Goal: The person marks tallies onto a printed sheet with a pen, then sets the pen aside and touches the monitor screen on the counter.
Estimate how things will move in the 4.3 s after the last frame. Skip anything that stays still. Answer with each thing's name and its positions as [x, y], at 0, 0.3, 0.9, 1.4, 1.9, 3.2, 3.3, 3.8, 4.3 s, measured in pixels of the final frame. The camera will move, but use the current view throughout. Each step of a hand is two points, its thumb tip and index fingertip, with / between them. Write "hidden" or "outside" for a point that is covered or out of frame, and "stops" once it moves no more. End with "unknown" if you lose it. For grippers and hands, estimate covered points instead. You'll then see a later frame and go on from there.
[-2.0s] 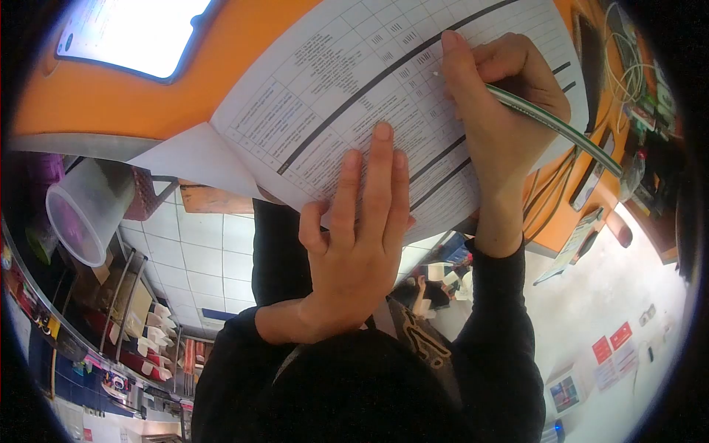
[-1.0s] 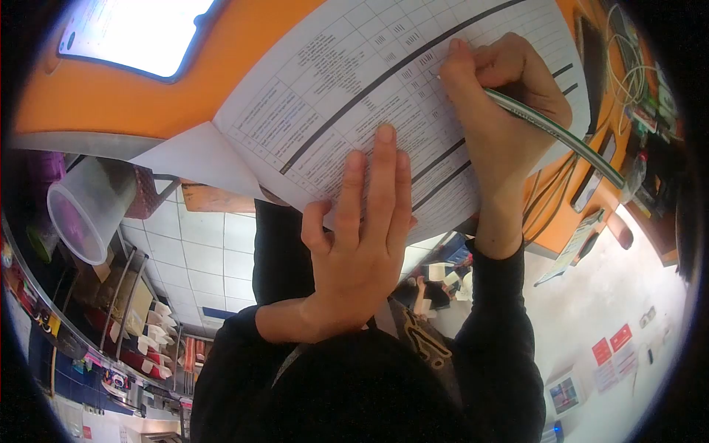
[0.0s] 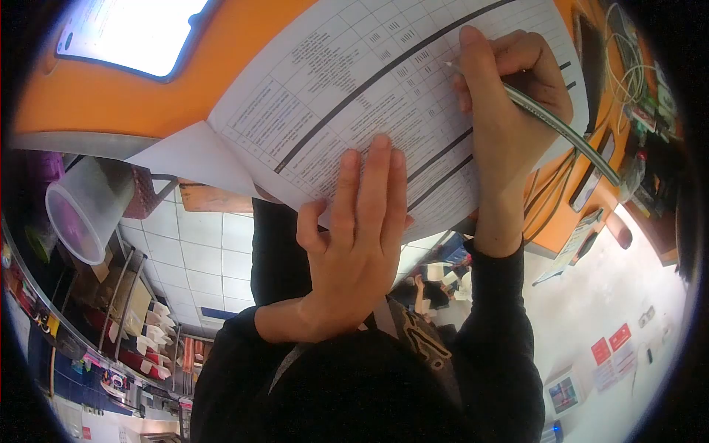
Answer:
green and silver striped pen: [541, 112] [539, 113] [542, 109] [542, 103] [540, 111] [541, 120] [540, 119] [538, 133] [534, 114]
right hand: [465, 39]/[486, 66] [460, 38]/[480, 62] [459, 38]/[478, 61] [449, 35]/[470, 61] [455, 39]/[473, 68] [462, 42]/[479, 66] [462, 40]/[478, 64] [465, 48]/[484, 72] [445, 25]/[481, 53]

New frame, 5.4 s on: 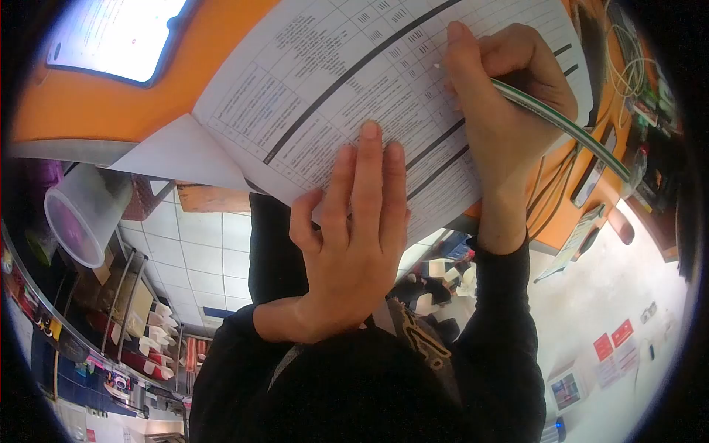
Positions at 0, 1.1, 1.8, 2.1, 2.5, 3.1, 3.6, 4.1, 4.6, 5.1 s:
green and silver striped pen: [541, 109] [541, 101] [541, 105] [544, 108] [546, 98] stops
right hand: [452, 36]/[473, 64] [449, 33]/[472, 59] [453, 33]/[477, 63] [455, 37]/[477, 64] [465, 17]/[491, 49] [473, 7]/[495, 39] [471, 7]/[492, 39] [475, 6]/[501, 41] [466, 3]/[489, 37] [470, 4]/[500, 40]

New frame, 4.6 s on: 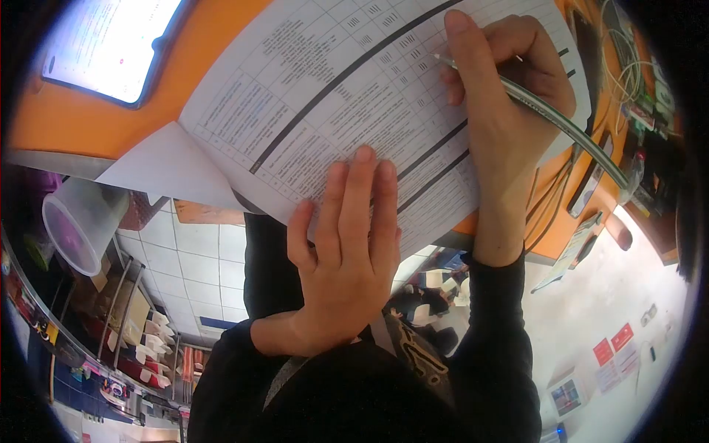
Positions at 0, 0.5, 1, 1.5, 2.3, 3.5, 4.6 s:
green and silver striped pen: [539, 106] [539, 108] [548, 118] [549, 98] [548, 104] stops
left hand: [382, 219]/[378, 169] [381, 220]/[377, 172] [392, 225]/[384, 179] [403, 224]/[384, 168] stops
right hand: [452, 14]/[477, 49] [457, 14]/[488, 52] [477, 32]/[494, 65] [482, 17]/[492, 45] [480, 4]/[503, 46] [469, 12]/[491, 40] [474, 5]/[502, 45]

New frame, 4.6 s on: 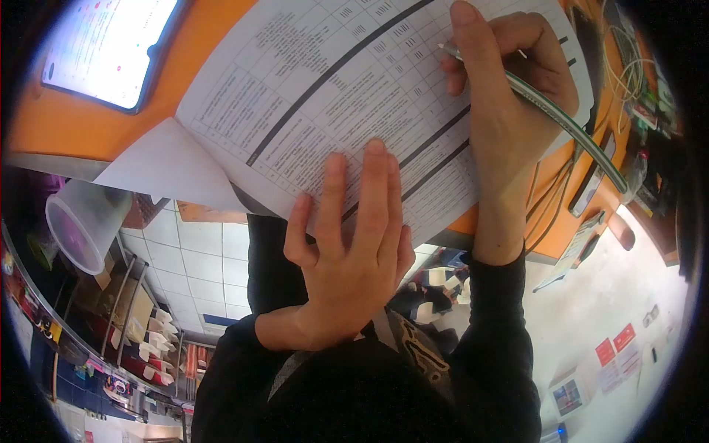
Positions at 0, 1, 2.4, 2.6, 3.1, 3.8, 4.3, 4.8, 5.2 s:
green and silver striped pen: [542, 102] [548, 116] [552, 111] [551, 120] [559, 118] [565, 111] [559, 114] stops
right hand: [465, 2]/[494, 42] [452, 41]/[475, 69] [455, 46]/[480, 81] [459, 47]/[480, 83] [489, 30]/[504, 69] [500, 24]/[506, 50] [493, 22]/[497, 49] [487, 24]/[494, 47] [482, 27]/[488, 43]

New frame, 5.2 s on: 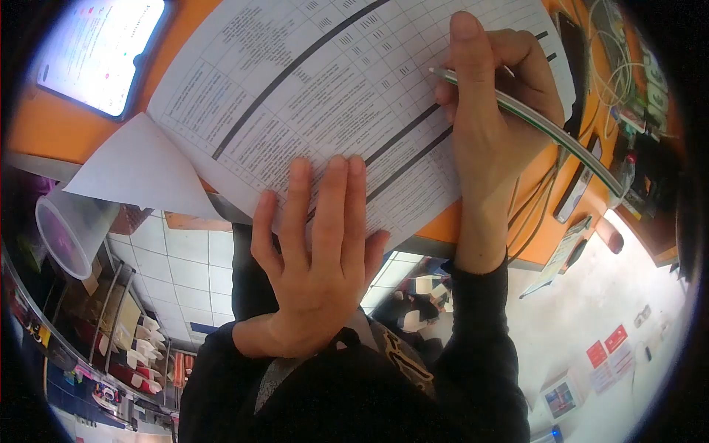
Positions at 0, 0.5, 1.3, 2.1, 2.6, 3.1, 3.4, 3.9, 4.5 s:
green and silver striped pen: [535, 119] [531, 123] [526, 124] [526, 131] [527, 129] [526, 135] stops
left hand: [388, 232]/[347, 171] [385, 229]/[345, 175] [384, 227]/[348, 174] [379, 227]/[355, 166] [380, 231]/[354, 168] [382, 232]/[350, 168] [380, 229]/[356, 169] [383, 230]/[363, 179] [384, 229]/[368, 170]
right hand: [455, 33]/[464, 49] [428, 38]/[462, 42] [442, 55]/[467, 81] [434, 55]/[459, 62] [440, 58]/[460, 79] [437, 62]/[461, 88] [443, 60]/[462, 84] [441, 61]/[464, 84] [443, 57]/[468, 73]

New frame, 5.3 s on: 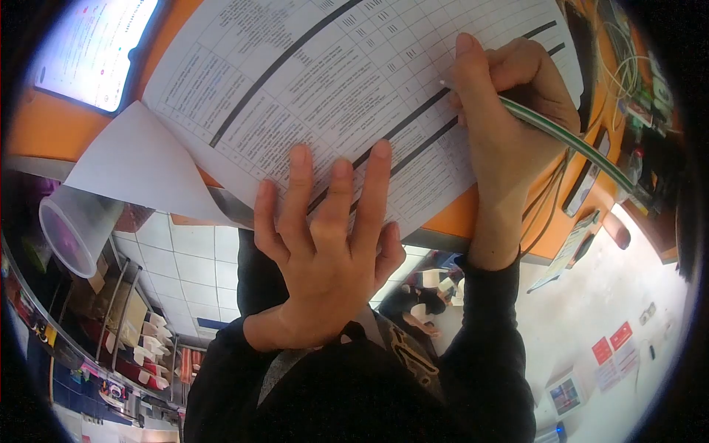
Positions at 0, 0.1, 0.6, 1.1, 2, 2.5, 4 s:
green and silver striped pen: [551, 128] [551, 127] [551, 128] [552, 127] [546, 121] [542, 152] [549, 150]
left hand: [389, 221]/[373, 158] [389, 221]/[373, 158] [389, 221]/[371, 158] [391, 221]/[375, 157] [390, 224]/[374, 181] [387, 224]/[376, 184] [383, 226]/[364, 187]
right hand: [459, 49]/[482, 77] [456, 47]/[479, 78] [457, 51]/[480, 86] [457, 54]/[477, 84] [460, 51]/[482, 76] [469, 88]/[494, 98] [471, 78]/[489, 104]

